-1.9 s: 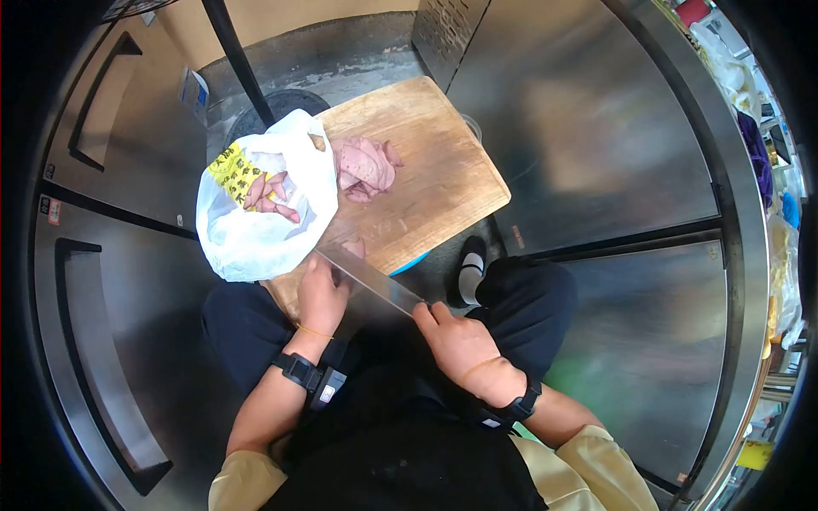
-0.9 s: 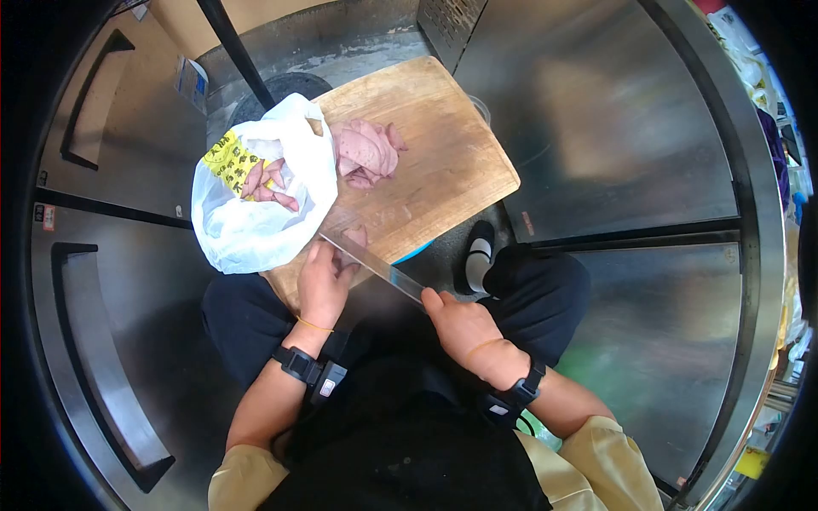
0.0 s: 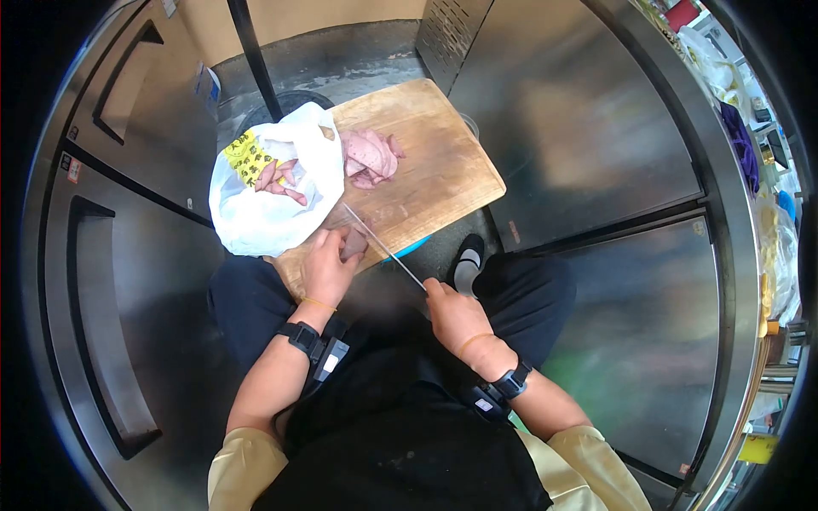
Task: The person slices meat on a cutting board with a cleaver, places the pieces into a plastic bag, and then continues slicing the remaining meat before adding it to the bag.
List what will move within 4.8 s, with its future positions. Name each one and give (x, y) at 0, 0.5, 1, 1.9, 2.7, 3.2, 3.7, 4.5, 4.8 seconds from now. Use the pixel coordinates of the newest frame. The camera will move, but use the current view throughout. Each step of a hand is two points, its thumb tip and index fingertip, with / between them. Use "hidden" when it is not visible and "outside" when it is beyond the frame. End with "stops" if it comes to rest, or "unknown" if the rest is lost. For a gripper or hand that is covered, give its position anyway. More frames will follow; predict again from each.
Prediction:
steel cleaver with wooden handle: (392, 257) (392, 260) (397, 232) (385, 267) (386, 268) (386, 269) (387, 265) (390, 268) (395, 263)
left hand: (358, 257)/(347, 234) (356, 257)/(348, 233) (353, 257)/(348, 235) (344, 257)/(336, 245) (343, 258)/(338, 245) (344, 259)/(337, 248) (343, 257)/(337, 244) stops
right hand: (431, 303)/(431, 294) (433, 303)/(433, 295) (431, 278)/(435, 270) (438, 308)/(430, 299) (440, 308)/(432, 298) stops

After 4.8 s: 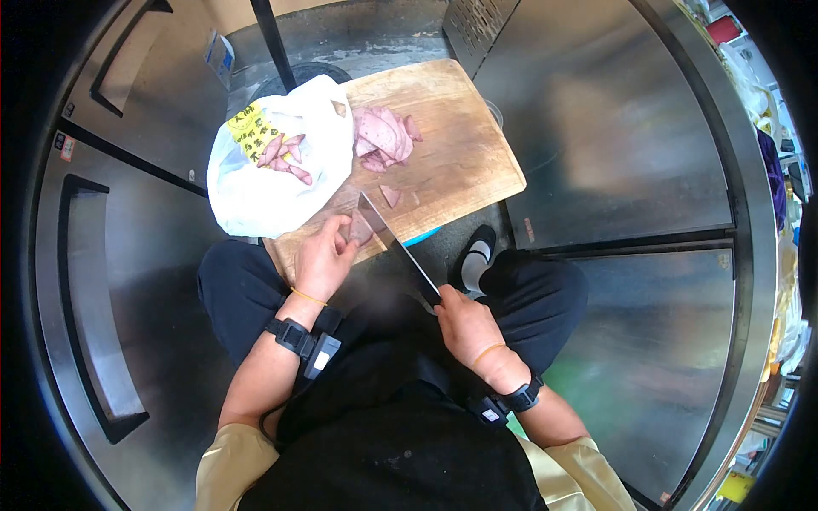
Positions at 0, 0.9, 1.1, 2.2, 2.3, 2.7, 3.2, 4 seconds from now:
steel cleaver with wooden handle: (401, 257) (411, 255) (415, 253) (393, 265) (392, 263) (391, 272) (389, 265) (386, 265)
left hand: (350, 253)/(347, 229) (353, 251)/(358, 227) (362, 246)/(362, 221) (348, 246)/(342, 236) stops
right hand: (440, 309)/(444, 300) (441, 310)/(449, 303) (443, 310)/(451, 304) (433, 318)/(435, 307) (431, 318)/(433, 309) (426, 322)/(428, 314) (432, 326)/(429, 314) (430, 329)/(426, 311)

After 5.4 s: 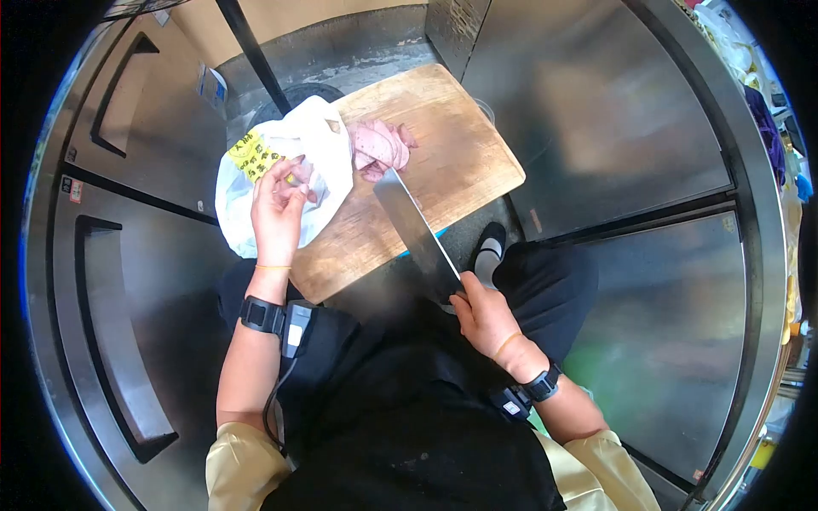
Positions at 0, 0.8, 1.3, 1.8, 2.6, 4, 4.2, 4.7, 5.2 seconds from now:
steel cleaver with wooden handle: (421, 240) (409, 240) (423, 250) (401, 262) (392, 261) (509, 198) stops
left hand: (304, 193)/(298, 171) (354, 221)/(360, 212) (362, 237)/(361, 219) (362, 246)/(356, 235) (360, 246)/(352, 241) (382, 205)/(389, 188) (399, 213)/(409, 202) (333, 175)/(339, 165) (381, 184)/(381, 178)
right hand: (453, 301)/(461, 291) (453, 302)/(457, 292) (457, 308)/(461, 297) (445, 312)/(447, 302) (445, 308)/(440, 294) (512, 238)/(506, 224) (511, 235)/(506, 223) (508, 237)/(504, 226) (505, 236)/(501, 222)

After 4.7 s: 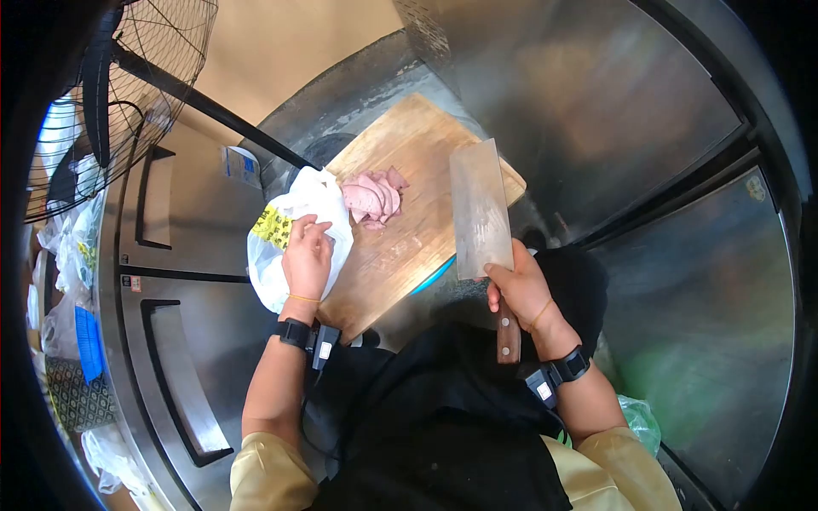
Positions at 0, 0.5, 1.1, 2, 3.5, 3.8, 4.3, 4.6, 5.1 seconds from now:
steel cleaver with wooden handle: (482, 222) (483, 221) (479, 223) (470, 226) (402, 286) (401, 278) (404, 290) (404, 299) (402, 299)
pink meat slice: hidden hidden hidden (381, 267) (376, 273) (375, 274) (369, 285) stops
left hand: (324, 240)/(327, 229) (375, 233)/(374, 228) (319, 228)/(319, 210) (389, 281)/(371, 258) (379, 292)/(368, 269) (384, 290)/(368, 270) (373, 299)/(356, 277) (377, 297)/(360, 277) (378, 297)/(364, 276)
right hand: (487, 265)/(487, 253) (486, 264)/(487, 248) (482, 268)/(484, 255) (483, 270)/(485, 265) (450, 332)/(443, 318) (447, 321)/(443, 306) (445, 331)/(445, 317) (446, 337)/(446, 327) (446, 337)/(446, 328)

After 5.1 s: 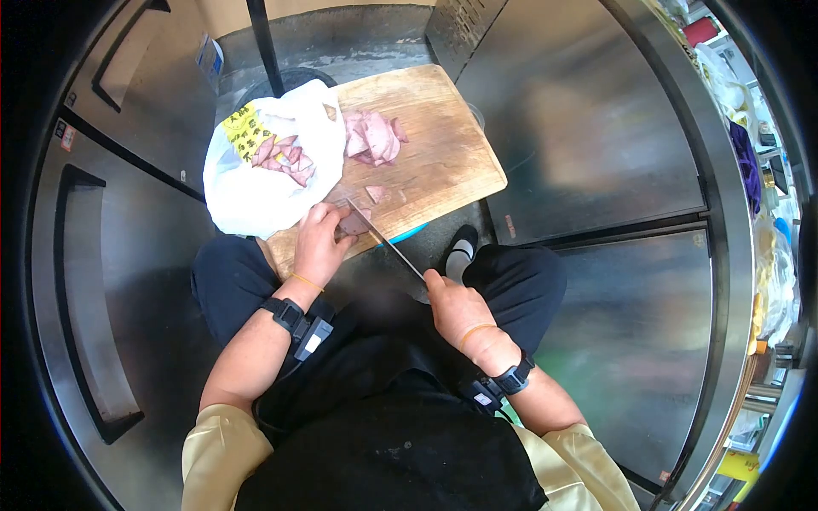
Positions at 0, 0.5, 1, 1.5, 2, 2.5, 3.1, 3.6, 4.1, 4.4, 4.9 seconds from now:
steel cleaver with wooden handle: (391, 247) (382, 230) (376, 242) (372, 245) (363, 240) (406, 200) (469, 171) (475, 168) (479, 170) (476, 171) (458, 166)
pink meat slice: (353, 222) (346, 228) (342, 232) (339, 230) (340, 221) (353, 214) (366, 202) (366, 167) (312, 159) hidden hidden
left hand: (352, 240)/(346, 213) (351, 243)/(338, 219) (343, 246)/(335, 228) (343, 243)/(331, 231) (342, 243)/(329, 230) (348, 226)/(346, 201) (365, 205)/(370, 192) (377, 198)/(383, 188) (315, 154)/(326, 142) (253, 141)/(259, 130) (269, 153)/(264, 145)
right hand: (431, 295)/(433, 286) (413, 277)/(418, 264) (411, 295)/(416, 282) (413, 297)/(414, 286) (415, 286)/(407, 273) (434, 260)/(434, 245) (471, 215)/(469, 209) (475, 214)/(472, 203) (477, 215)/(475, 203) (476, 219)/(475, 207) (461, 213)/(459, 202)

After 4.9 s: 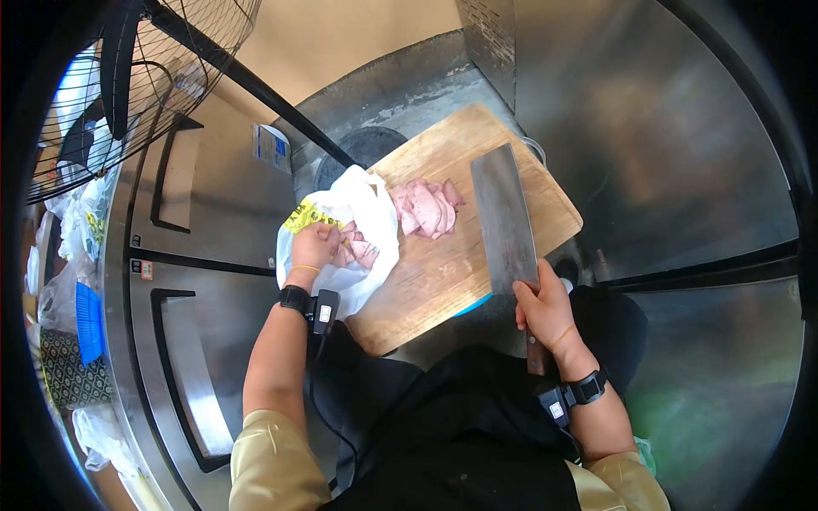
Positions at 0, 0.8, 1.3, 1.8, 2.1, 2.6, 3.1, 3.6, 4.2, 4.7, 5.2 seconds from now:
steel cleaver with wooden handle: (507, 231) (525, 232) (521, 233) (469, 283) (450, 324) (448, 325) (450, 324) (445, 298) (453, 309) (443, 333) (440, 331)
pink meat slice: hidden (432, 218) (419, 251) (418, 308) (417, 306) (418, 306) (419, 304) (415, 307) stops
left hand: (336, 240)/(330, 232) (429, 237)/(444, 210) (409, 241)/(414, 237) (417, 326)/(409, 302) (415, 323)/(409, 298) (415, 322)/(410, 299) (416, 322)/(410, 299) (415, 321)/(401, 299) (416, 322)/(410, 296) (416, 330)/(401, 298) (416, 329)/(399, 303)
right hand: (515, 286)/(515, 271) (530, 287)/(529, 270) (526, 287)/(526, 272) (505, 337)/(513, 331) (490, 365)/(495, 359) (492, 367)/(495, 362) (498, 366)/(497, 360) (478, 347)/(483, 339) (482, 358)/(491, 352) (480, 375)/(485, 366) (480, 374)/(484, 366)

